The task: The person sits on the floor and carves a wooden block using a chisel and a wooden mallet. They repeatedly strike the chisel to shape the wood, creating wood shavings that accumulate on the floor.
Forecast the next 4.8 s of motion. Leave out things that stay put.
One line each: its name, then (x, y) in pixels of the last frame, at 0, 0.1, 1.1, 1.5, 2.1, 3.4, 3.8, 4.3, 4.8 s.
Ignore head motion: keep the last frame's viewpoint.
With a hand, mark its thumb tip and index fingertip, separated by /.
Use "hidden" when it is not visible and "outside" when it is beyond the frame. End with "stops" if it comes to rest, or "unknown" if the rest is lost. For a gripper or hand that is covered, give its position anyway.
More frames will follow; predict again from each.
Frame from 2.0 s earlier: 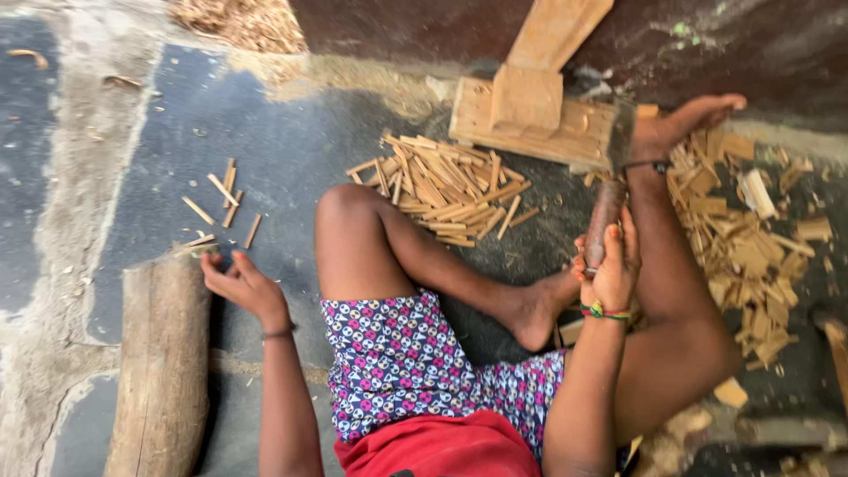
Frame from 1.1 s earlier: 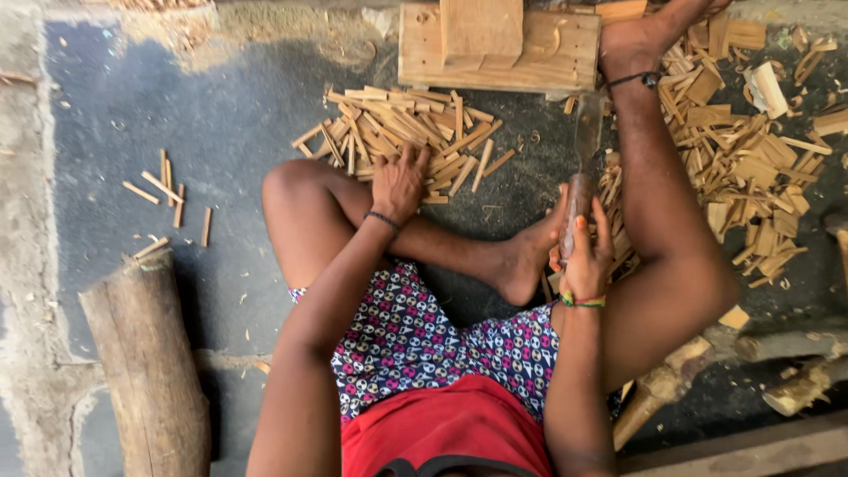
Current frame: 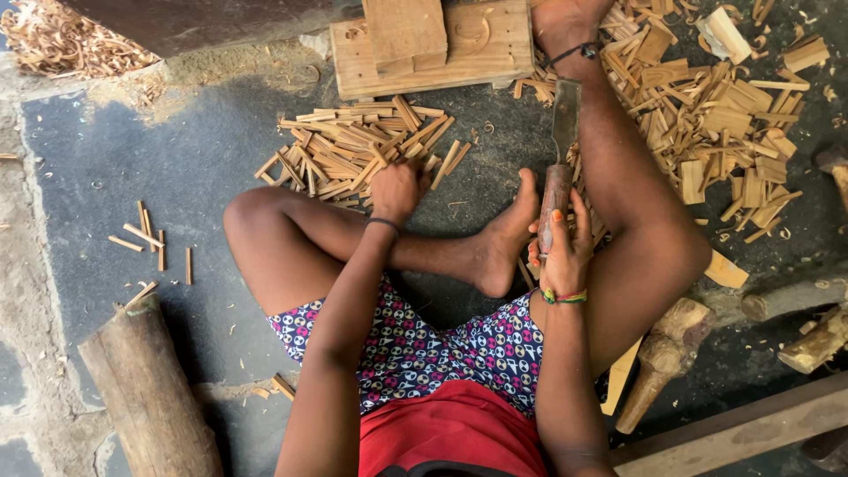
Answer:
wide chisel with wooden handle: (559, 168) (561, 166) (544, 159) (540, 158) (533, 161) (485, 129) (474, 134) (451, 142) (446, 142)
thin wooden stick: hidden hidden hidden (413, 11) (406, 8) outside stops
left hand: (428, 173)/(419, 169) (428, 171)/(422, 168) (402, 18)/(406, 8) (392, 16)/outside (424, 63)/(412, 31) (421, 68)/(403, 12) (426, 75)/(400, 15) (465, 95)/(451, 69) (484, 123)/(458, 127)
right hand: (557, 211)/(568, 187) (558, 211)/(569, 187) (542, 201)/(554, 181) (534, 199)/(547, 179) (530, 204)/(542, 182) (485, 177)/(495, 154) (477, 182)/(487, 157) (467, 185)/(468, 163) (467, 185)/(463, 164)

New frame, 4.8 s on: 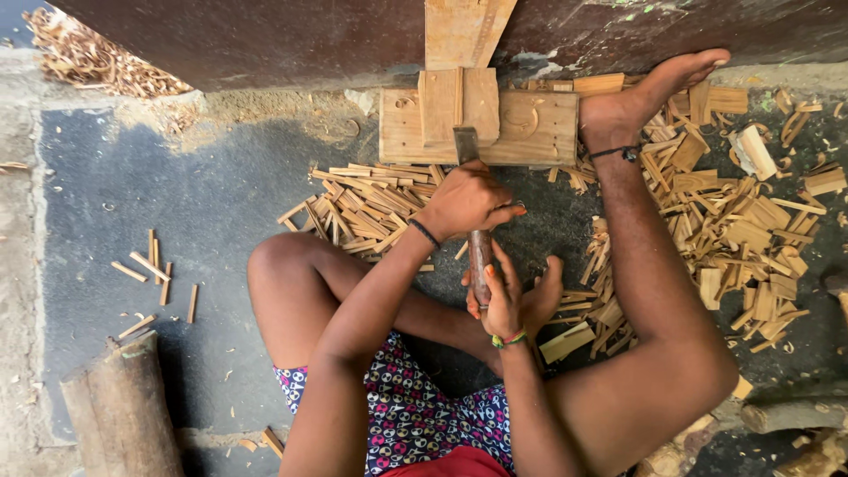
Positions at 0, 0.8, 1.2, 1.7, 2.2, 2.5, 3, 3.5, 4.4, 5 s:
wide chisel with wooden handle: (477, 220) (474, 214) (474, 210) (475, 208) (475, 206) (476, 207) (469, 204) (458, 174) (566, 191) (515, 198)
left hand: (520, 213)/(492, 210) (517, 204)/(489, 202) (518, 201)/(490, 200) (519, 198)/(490, 198) (517, 190)/(497, 186) (517, 186)/(496, 184) (509, 179)/(485, 178) (492, 155)/(479, 151) (465, 98)/(465, 76) (465, 106)/(467, 87)
right hand: (492, 266)/(488, 238) (494, 257)/(483, 232) (494, 253)/(482, 229) (496, 250)/(484, 228) (496, 248)/(484, 228) (498, 246)/(487, 229) (486, 243)/(480, 225) (465, 225)/(471, 204) (563, 238)/(571, 218) (513, 240)/(521, 221)

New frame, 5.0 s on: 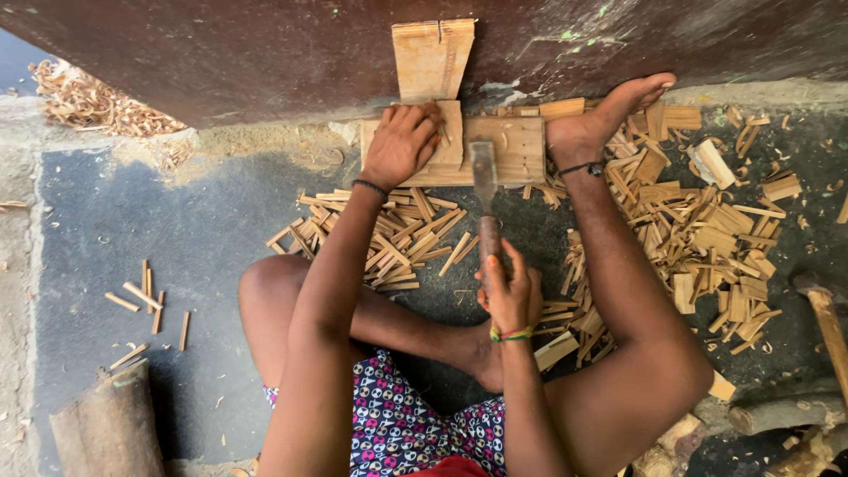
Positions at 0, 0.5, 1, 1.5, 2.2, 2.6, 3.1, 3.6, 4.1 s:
wide chisel with wooden handle: (489, 220) (499, 222) (510, 221) (521, 218) (517, 220) (500, 226) (467, 237) (467, 231) (462, 221)
left hand: (436, 138)/(436, 121) (441, 170)/(431, 139) (453, 160)/(431, 119) (446, 151)/(419, 118) (437, 154)/(437, 129) (456, 171)/(436, 117) (510, 227)/(484, 222) (507, 199)/(498, 205) (509, 196)/(488, 202)
right hand: (490, 259)/(496, 242) (499, 260)/(506, 244) (510, 260)/(518, 245) (520, 260)/(528, 245) (518, 263)/(526, 246) (504, 273)/(511, 252) (478, 280)/(483, 262) (480, 275)/(481, 258) (469, 267)/(472, 251)

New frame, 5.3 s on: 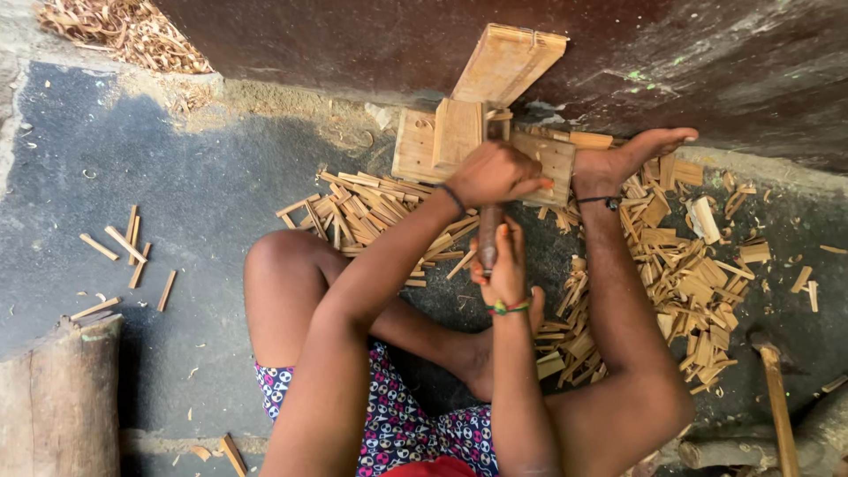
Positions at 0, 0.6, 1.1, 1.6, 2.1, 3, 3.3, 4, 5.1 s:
wide chisel with wooden handle: (493, 192) (551, 222) (549, 234) (506, 239) (502, 237) (486, 225) (489, 213) (487, 174) (533, 218)
left hand: (548, 181)/(521, 184) (490, 155)/(483, 118) (478, 149)/(476, 117) (553, 248)/(540, 224) (550, 236)/(512, 226) (536, 222)/(516, 214) (538, 211)/(509, 200) (539, 173)/(514, 158) (481, 146)/(471, 122)
right hand: (506, 227)/(495, 214) (555, 264)/(552, 252) (550, 277)/(552, 263) (516, 285)/(517, 266) (514, 280)/(512, 263) (494, 271)/(488, 257) (488, 258)/(491, 246) (483, 212)/(488, 202) (522, 261)/(544, 235)

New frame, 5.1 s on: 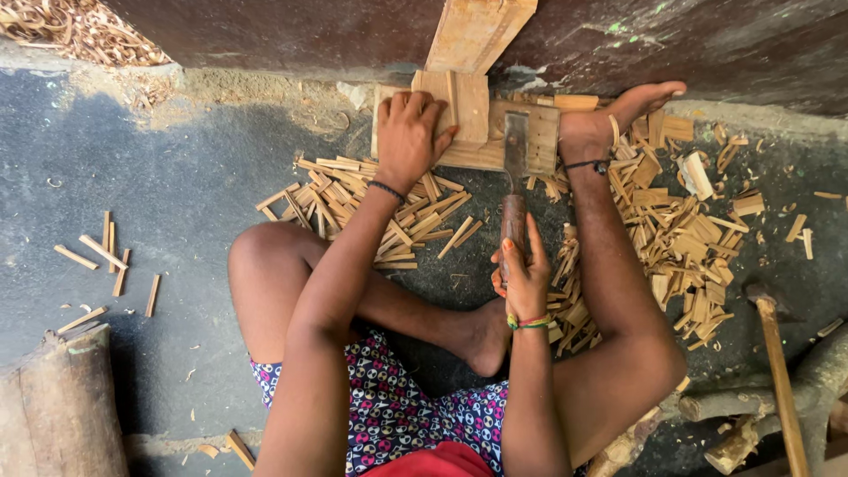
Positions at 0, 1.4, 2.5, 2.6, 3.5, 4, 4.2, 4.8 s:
wide chisel with wooden handle: (514, 197) (472, 214) (456, 177) (458, 167) (507, 191) (494, 206) (498, 203) (490, 208)
left hand: (455, 128)/(442, 104) (520, 204)/(489, 195) (505, 160)/(477, 160) (506, 148)/(475, 153) (448, 142)/(433, 115) (456, 128)/(449, 91) (445, 127)/(442, 106) (440, 126)/(428, 110)
right hand: (506, 242)/(527, 213) (481, 259)/(489, 231) (458, 217)/(469, 191) (457, 207)/(471, 182) (507, 228)/(518, 204) (492, 242)/(505, 217) (497, 243)/(511, 218) (490, 254)/(502, 226)

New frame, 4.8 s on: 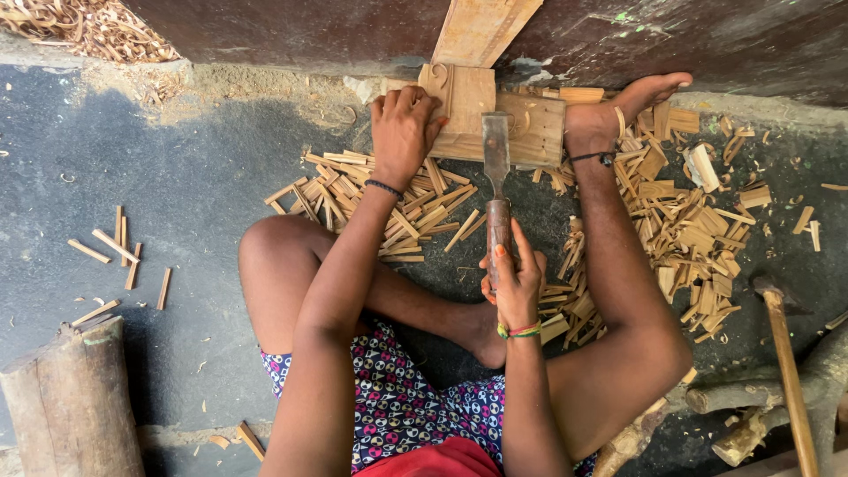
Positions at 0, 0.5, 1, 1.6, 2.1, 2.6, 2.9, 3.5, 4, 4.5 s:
wide chisel with wooden handle: (497, 201) (484, 207) (477, 208) (468, 190) (465, 171) (462, 159) (500, 166) (512, 197) (487, 204) (484, 205)
left hand: (446, 119)/(434, 103) (526, 197)/(523, 166) (523, 193)/(499, 191) (516, 174)/(493, 170) (513, 157)/(484, 155) (502, 124)/(483, 127) (456, 140)/(441, 126) (450, 117)/(439, 86) (532, 193)/(523, 172) (529, 191)/(497, 187)
right hand: (497, 249)/(509, 220) (491, 252)/(500, 224) (492, 250)/(494, 223) (477, 234)/(485, 207) (470, 209)/(479, 186) (477, 193)/(475, 171) (513, 203)/(507, 180) (518, 240)/(526, 215) (502, 248)/(501, 224) (501, 248)/(501, 225)

